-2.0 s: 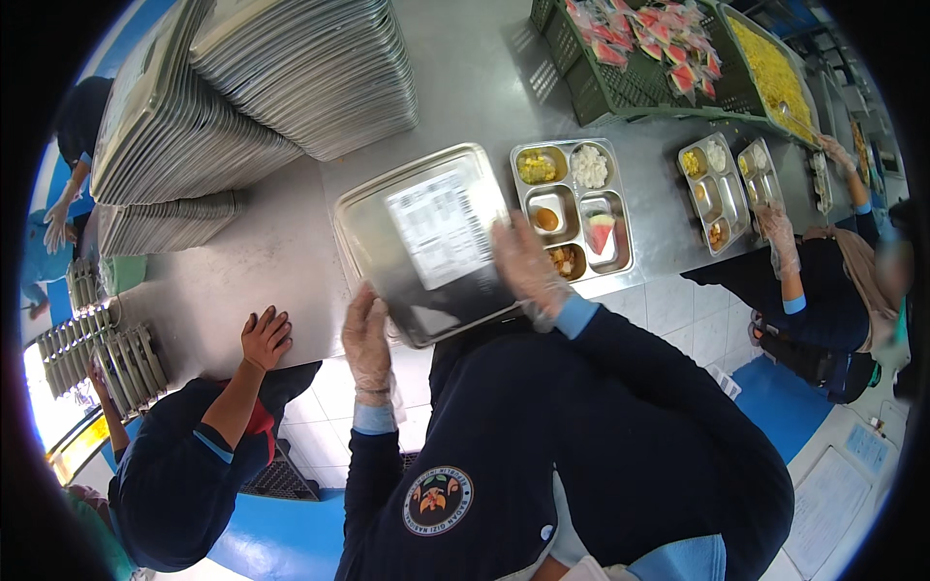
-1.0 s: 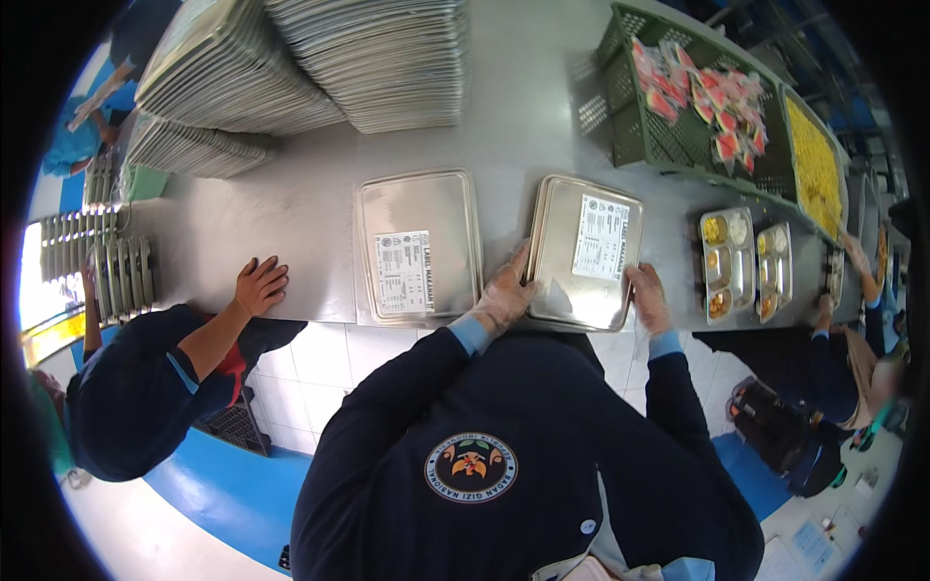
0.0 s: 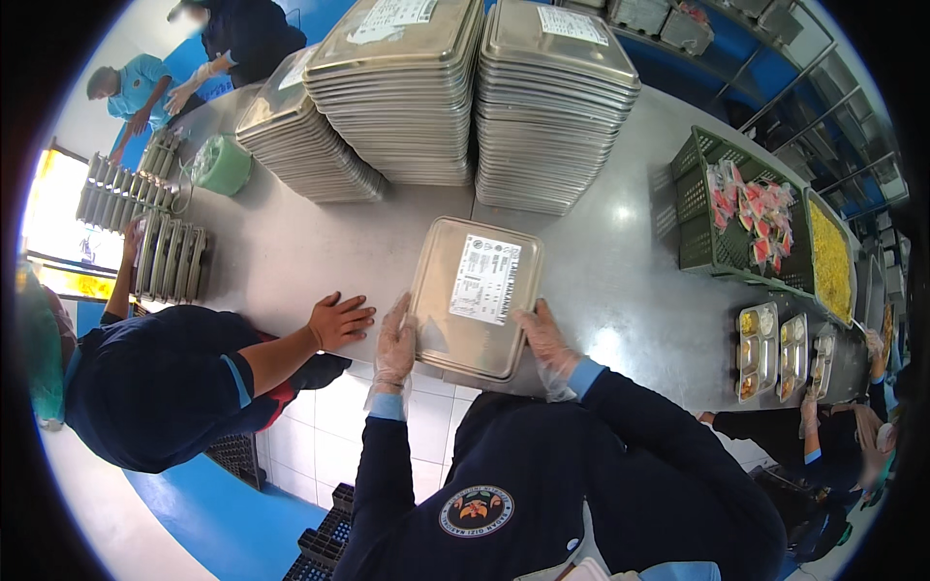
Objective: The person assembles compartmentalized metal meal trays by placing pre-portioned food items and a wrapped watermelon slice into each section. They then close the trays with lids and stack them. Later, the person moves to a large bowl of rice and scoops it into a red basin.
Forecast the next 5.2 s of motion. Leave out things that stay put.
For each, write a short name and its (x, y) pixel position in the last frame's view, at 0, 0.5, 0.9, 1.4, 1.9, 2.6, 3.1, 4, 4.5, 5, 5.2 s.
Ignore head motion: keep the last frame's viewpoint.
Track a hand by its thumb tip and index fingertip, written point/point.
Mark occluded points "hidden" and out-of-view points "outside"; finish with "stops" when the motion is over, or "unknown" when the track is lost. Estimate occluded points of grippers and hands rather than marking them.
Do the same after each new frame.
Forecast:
closed metal meal tray with label: (471, 314) (423, 283) (416, 276) (416, 276) (416, 276) (416, 276) (416, 276) hidden hidden hidden hidden
metal compartment meal tray: (475, 304) (418, 277) hidden hidden hidden hidden hidden hidden hidden hidden hidden
metal lid with white label: (477, 298) (418, 271) (415, 264) (415, 264) (415, 264) (415, 264) (415, 264) hidden hidden hidden hidden
wrapped watermelon slice: hidden hidden hidden hidden (777, 257) (754, 254) (743, 352) (723, 366) stops
wrapped watermelon slice: hidden hidden hidden hidden hidden hidden hidden (767, 249) (761, 240) (769, 358) (746, 374)
left hand: (413, 320)/(407, 296) (392, 347)/(367, 331) (443, 324)/(405, 297) (672, 257)/(643, 214) (611, 352)/(593, 342) (605, 387)/(592, 376) (623, 354)/(610, 345) (602, 389)/(586, 379) (605, 379)/(593, 366) (627, 348)/(615, 336) (639, 339)/(629, 326)
right hand: (516, 310)/(531, 301) (461, 273)/(473, 265) (509, 305)/(508, 291) (619, 349)/(608, 356) (786, 247)/(780, 236) (756, 259)/(753, 244) (748, 348)/(742, 338) (769, 233)/(774, 231) (767, 241)/(771, 232) (781, 349)/(776, 350) (763, 370)/(764, 372)

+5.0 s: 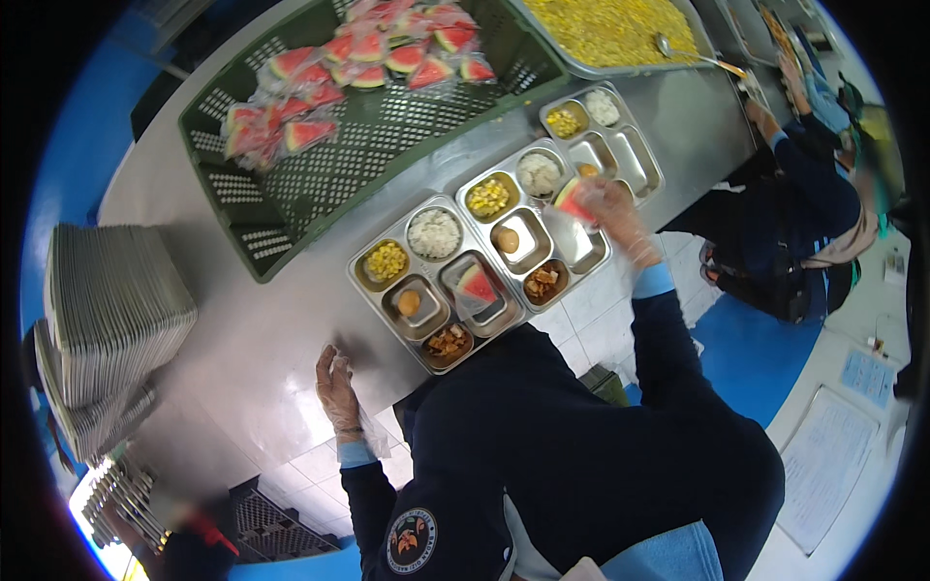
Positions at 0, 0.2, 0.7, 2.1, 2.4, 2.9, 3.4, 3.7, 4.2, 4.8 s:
metal compartment meal tray: (436, 285) (436, 285) (436, 285) (436, 285) (436, 285) (288, 376) (283, 387) (267, 405) (193, 491) (193, 491)
metal compartment meal tray: (532, 225) (532, 225) (532, 225) (532, 225) (532, 225) (532, 225) (367, 319) (362, 327) (279, 403) (279, 403)
metal compartment meal tray: (603, 141) (603, 141) (611, 170) (459, 238) (459, 238) (459, 238) (452, 241) (438, 259) (294, 398) (294, 398)
wrapped watermelon slice: (574, 200) (562, 227) (420, 303) stops
wrapped watermelon slice: hidden hidden hidden outside outside (514, 203) (493, 235) stops
left hand: (339, 360)/(330, 348) (338, 347)/(330, 332) (365, 362)/(355, 347) (349, 433)/(335, 429) (340, 431)/(325, 427) (292, 407)/(281, 398) (296, 415)/(282, 411) (284, 419)/(269, 413) (193, 408)/(182, 393) (91, 392)/(74, 377)
right hand: (575, 188)/(577, 184) (580, 214)/(589, 210) (626, 184)/(623, 172) outside outside (513, 198)/(509, 200) (523, 219)/(529, 194) (497, 230)/(506, 201) (373, 230)/(380, 200) (58, 262)/(76, 242)

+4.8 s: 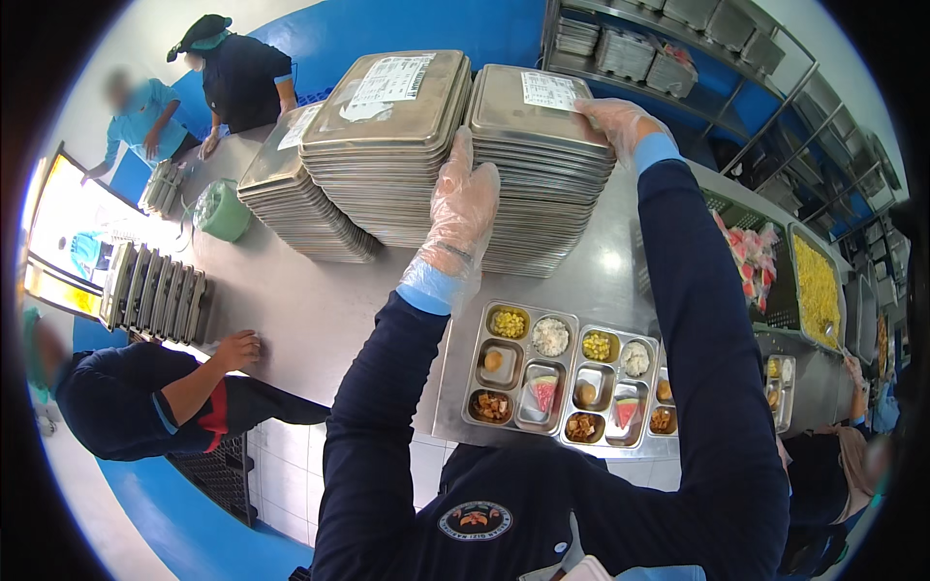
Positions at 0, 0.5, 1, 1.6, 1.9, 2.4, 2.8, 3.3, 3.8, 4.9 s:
metal compartment meal tray: (522, 367) (522, 367) (522, 367) (522, 367) (519, 368) (500, 376) (498, 372) hidden hidden hidden
metal compartment meal tray: (610, 386) (610, 386) (610, 386) (610, 386) (610, 386) (610, 386) (610, 386) (610, 386) (589, 388) (505, 377)
metal lid with white label: hidden hidden (537, 115) (640, 227) (598, 354) (500, 370) (501, 367) (320, 321) stops
metal lid with white label: hidden hidden (537, 107) (655, 205) (614, 352) (502, 368) (500, 365) (524, 319) (627, 394) (484, 373)
metal lid with white label: (535, 105) (538, 102) (538, 99) (667, 204) (619, 351) (502, 367) (501, 364) (538, 318) (641, 394) (494, 371)
left hand: (483, 172)/(459, 134) (494, 162)/(466, 135) (468, 117)/(470, 117) (605, 263)/(601, 232) (472, 366)/(467, 350) (465, 387)/(456, 359) (461, 389)/(450, 358) (421, 350)/(428, 327) (545, 393)/(542, 375) (444, 381)/(435, 369)
right hand: (577, 100)/(580, 116) (587, 104)/(586, 117) (587, 104)/(589, 118) (703, 225)/(684, 206) (661, 377)/(651, 364) (539, 375)/(557, 362) (535, 375)/(555, 375) (573, 348)/(571, 329) (670, 406)/(670, 384) (557, 374)/(530, 372)

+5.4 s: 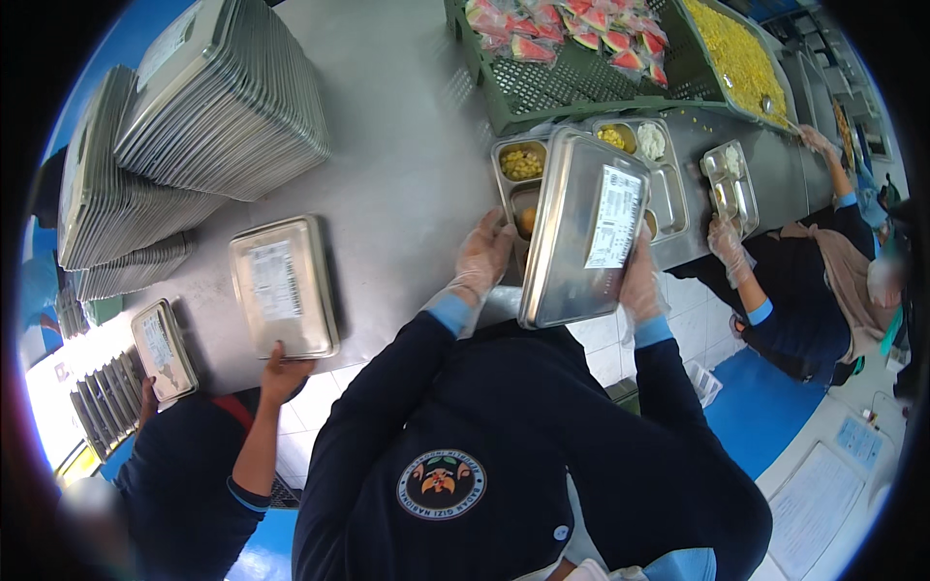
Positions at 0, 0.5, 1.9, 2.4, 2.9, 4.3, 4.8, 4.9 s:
metal compartment meal tray: (526, 203) (504, 237) hidden hidden hidden hidden hidden hidden
metal lid with white label: (586, 228) (506, 229) (237, 349) (237, 349) hidden hidden hidden hidden
metal lid with white label: hidden hidden (155, 66) (164, 45) (422, 45) (358, 357) (338, 308) (337, 295)
wrapped watermelon slice: hidden hidden hidden hidden hidden (511, 70) (573, 74) (567, 184)
left hand: (505, 232)/(494, 214) (453, 256)/(437, 237) (132, 138)/(122, 128) (106, 144)/(109, 127) (329, 219)/(318, 194) (362, 413)/(347, 397) (334, 367)/(329, 347) (327, 348)/(327, 330)
right hand: (643, 227)/(614, 215) (561, 216)/(558, 212) (226, 17)/(247, 27) outside (540, 65)/(550, 26) (504, 75)/(507, 69) (571, 73)/(564, 68) (567, 169)/(561, 170)

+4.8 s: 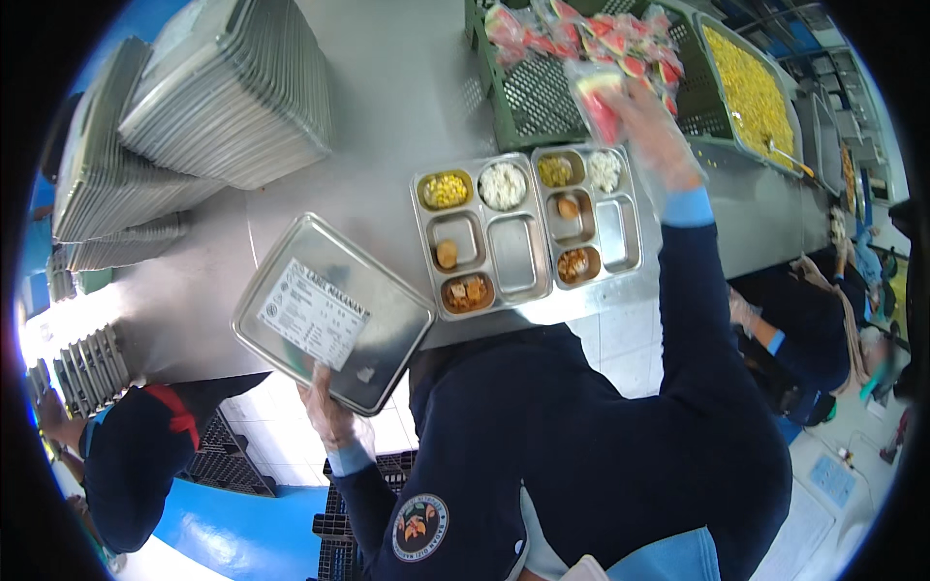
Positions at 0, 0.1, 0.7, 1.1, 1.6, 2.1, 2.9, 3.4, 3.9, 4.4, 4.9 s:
metal compartment meal tray: (482, 235) (482, 235) (461, 249) (446, 232) (385, 277) (333, 295) hidden hidden hidden hidden hidden
metal lid with white label: (334, 312) (333, 300) (496, 266) (493, 255) (374, 280) (330, 296) (461, 287) stops
wrapped watermelon slice: (597, 102) (577, 212) hidden hidden hidden hidden hidden hidden hidden hidden hidden
wrapped watermelon slice: hidden hidden hidden hidden hidden (682, 105) (652, 95) (640, 120) (633, 126) (652, 209) (593, 244)
left hand: (325, 371)/(321, 350) (319, 351)/(320, 332) (415, 265)/(415, 242) (420, 253)/(412, 231) (340, 309)/(322, 285) (299, 346)/(292, 342) (413, 337)/(398, 330) (430, 326)/(417, 316) (434, 326)/(426, 313) (499, 268)/(484, 253) (530, 241)/(515, 223)
right hand: (596, 102)/(589, 94) (580, 198)/(573, 197) (562, 278)/(564, 250) (549, 262)/(558, 238) (421, 269)/(433, 244) (413, 315)/(404, 293) (651, 104)/(645, 88) (648, 124)/(657, 116) (646, 137)/(644, 123) (664, 200)/(649, 186) (626, 221)/(625, 204)

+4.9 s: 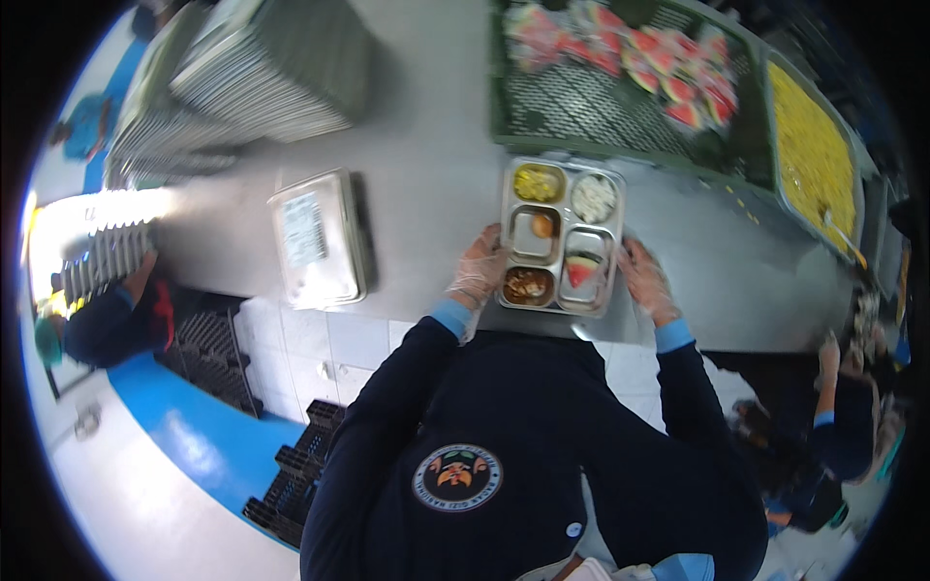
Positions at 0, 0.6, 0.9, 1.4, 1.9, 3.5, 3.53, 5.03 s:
metal compartment meal tray: (561, 237) (552, 235) (552, 235) (552, 235) (526, 239) (514, 263) (506, 263) hidden
metal lid with white label: hidden outside outside outside (625, 162) (509, 277) (498, 279) (216, 243)
left hand: (507, 248)/(501, 227) (324, 127)/(309, 102) (287, 9)/(257, 0) outside (477, 198)/(463, 163) (457, 316)/(453, 276) (445, 319)/(443, 279) (169, 260)/(164, 243)
right hand: (616, 254)/(624, 237) (621, 202)/(625, 179) outside outside (690, 197)/(656, 186) (567, 285)/(570, 280) (559, 285)/(563, 279) (270, 258)/(288, 252)

